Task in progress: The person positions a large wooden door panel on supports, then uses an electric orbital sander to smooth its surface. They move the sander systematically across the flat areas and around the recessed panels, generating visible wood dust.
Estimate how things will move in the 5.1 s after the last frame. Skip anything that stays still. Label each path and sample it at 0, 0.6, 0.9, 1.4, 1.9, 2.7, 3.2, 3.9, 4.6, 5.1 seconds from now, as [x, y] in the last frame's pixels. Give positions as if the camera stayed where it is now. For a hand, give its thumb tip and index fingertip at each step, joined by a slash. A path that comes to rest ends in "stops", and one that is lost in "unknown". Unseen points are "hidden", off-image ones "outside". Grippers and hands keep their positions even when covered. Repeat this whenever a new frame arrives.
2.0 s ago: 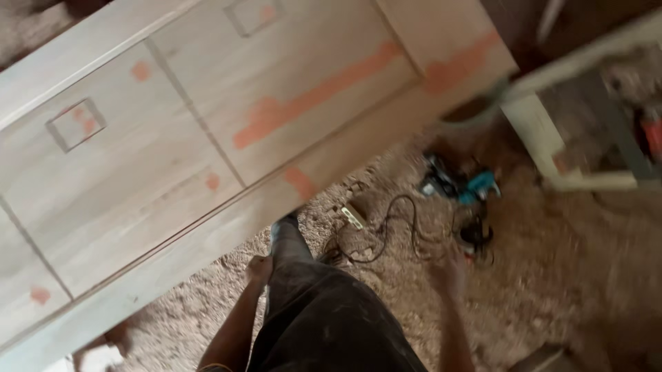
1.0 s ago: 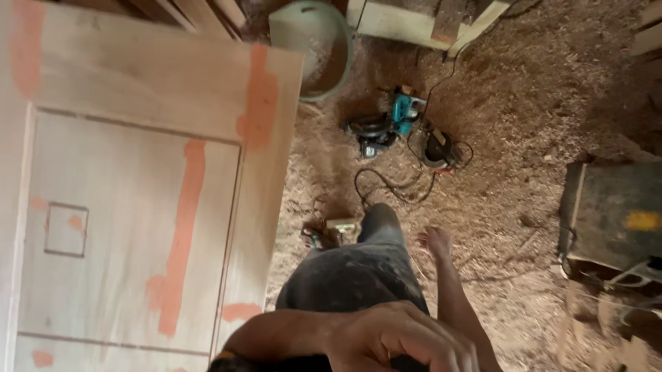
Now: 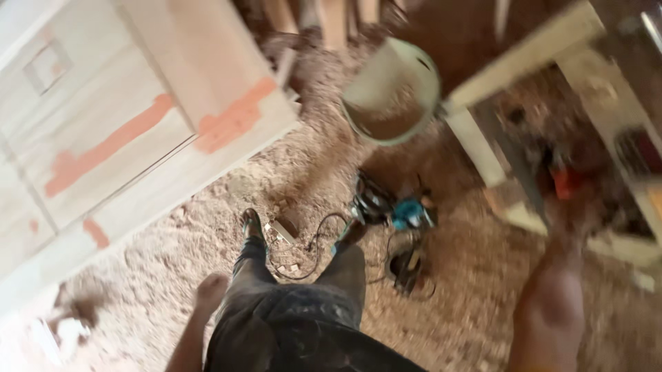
red electric sander with cord: [566, 181] [450, 220] [260, 315] outside outside hidden hidden outside [290, 332] [287, 320]
left hand: [233, 271]/[231, 274] [276, 284]/[278, 292] [258, 309]/[269, 303] outside outside outside unknown
right hand: [556, 188]/[566, 185] [428, 217]/[440, 202] [278, 330]/[277, 302] [274, 358]/[281, 352] [302, 321]/[309, 310] [349, 329]/[350, 314] [375, 325]/[377, 302] [344, 269]/[350, 253] [306, 241]/[313, 235] [297, 230]/[298, 226]

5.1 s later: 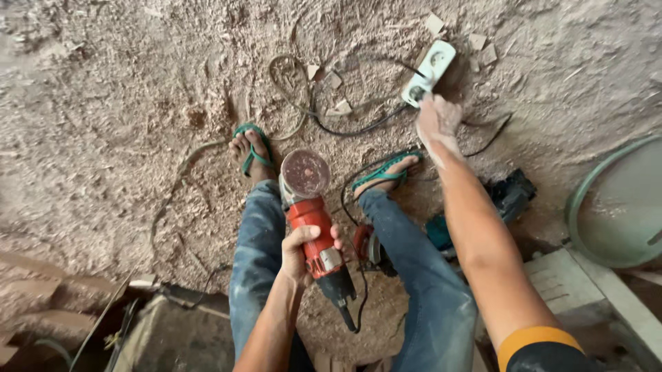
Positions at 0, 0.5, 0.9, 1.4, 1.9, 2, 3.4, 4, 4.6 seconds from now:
red electric sander with cord: [316, 236] [299, 227] [301, 224] [325, 290] outside outside [315, 236] [327, 232] [340, 233]
white power strip: [428, 73] [433, 79] [433, 79] [425, 85] [425, 85] [425, 85] [423, 80] stops
left hand: [315, 232]/[332, 231] [298, 222]/[313, 210] [301, 219]/[315, 211] [336, 283]/[334, 266] outside outside [326, 243]/[331, 225] [338, 240]/[341, 220] [358, 247]/[359, 231]
right hand: [427, 104]/[429, 99] [425, 112]/[424, 101] [423, 111]/[425, 99] [361, 300]/[362, 283] outside outside [450, 77]/[450, 78] [440, 82]/[442, 71] [394, 163]/[393, 152]

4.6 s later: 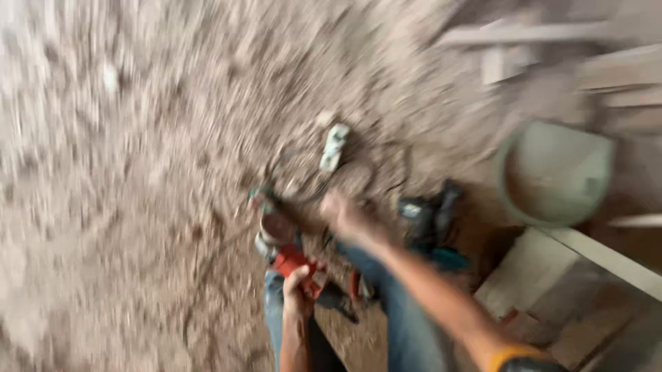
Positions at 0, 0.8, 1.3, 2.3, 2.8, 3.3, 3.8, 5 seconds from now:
red electric sander with cord: [295, 267] outside outside outside outside outside outside outside
left hand: [307, 271]/[310, 262] outside outside outside outside outside outside outside
right hand: [314, 210]/[315, 204] outside outside outside outside outside outside outside

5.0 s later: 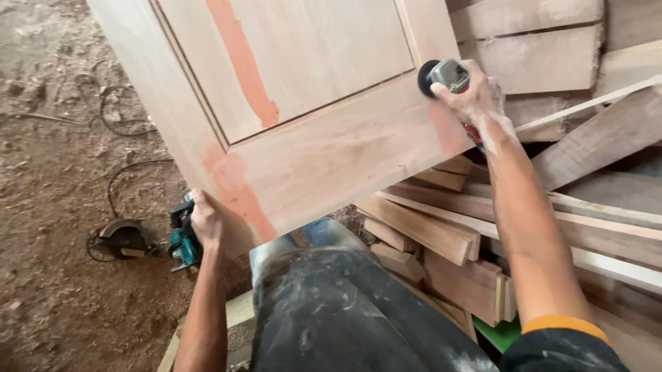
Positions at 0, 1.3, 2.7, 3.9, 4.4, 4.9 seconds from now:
red electric sander with cord: [464, 103] [268, 172] [445, 118] [339, 153] [452, 129] [380, 150]
left hand: [195, 192]/[216, 206] [195, 192]/[220, 179] [197, 191]/[219, 191] [193, 192]/[208, 183] [192, 192]/[206, 193] [192, 188]/[210, 179]
right hand: [431, 92]/[453, 67] [226, 182]/[241, 144] [418, 99]/[443, 85] [305, 155]/[322, 122] [427, 109]/[452, 95] [348, 151]/[371, 124]

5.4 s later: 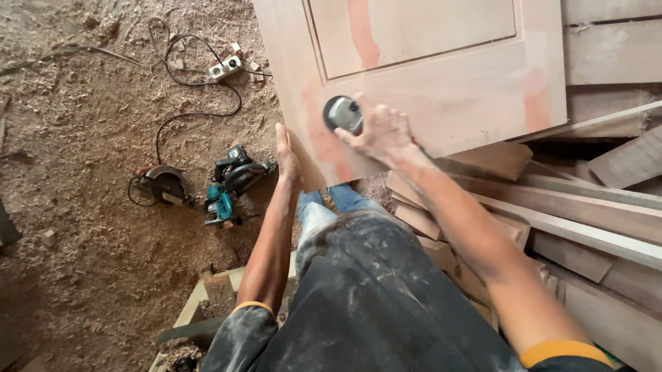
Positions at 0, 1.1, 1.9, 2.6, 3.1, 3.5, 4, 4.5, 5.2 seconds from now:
red electric sander with cord: [374, 128] [546, 111] [420, 132] [432, 131] [533, 118] [532, 131] [402, 158] [434, 149] [567, 135]
left hand: [276, 126]/[293, 119] [283, 124]/[288, 131] [273, 126]/[280, 123] [279, 129]/[286, 125] [347, 132]/[282, 106] [326, 125]/[282, 107] [269, 124]/[279, 123] [284, 133]/[287, 130] [308, 117]/[294, 124]
right hand: [340, 133]/[359, 99] [523, 89]/[551, 78] [387, 130]/[408, 98] [399, 126]/[421, 100] [506, 98]/[536, 84] [507, 111]/[535, 96] [363, 156]/[377, 120] [400, 144]/[421, 111] [540, 119]/[566, 102]

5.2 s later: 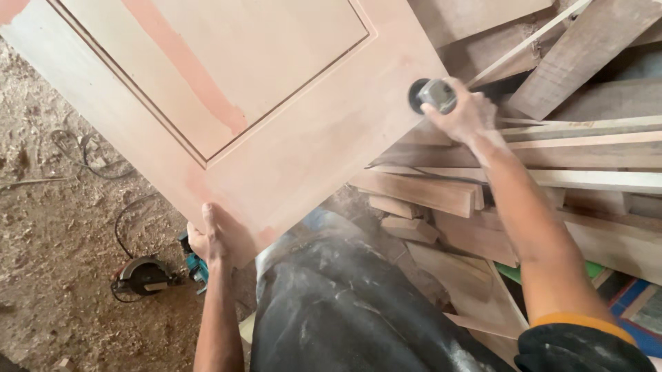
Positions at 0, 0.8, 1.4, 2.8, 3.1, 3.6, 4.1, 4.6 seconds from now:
red electric sander with cord: [455, 114] [334, 207] [341, 223] [317, 220] [315, 212] [445, 113] [317, 200] [413, 121]
left hand: [207, 204]/[203, 208] [173, 221]/[191, 195] [200, 201]/[207, 208] [183, 208]/[183, 191] [182, 216]/[195, 195] [215, 205]/[190, 203] [177, 220]/[184, 200] [193, 202]/[187, 197]
right hand: [424, 109]/[443, 81] [295, 217]/[296, 176] [302, 228]/[307, 189] [280, 233]/[288, 197] [279, 223]/[286, 189] [412, 107]/[434, 80] [280, 212]/[288, 180] [396, 100]/[420, 84]

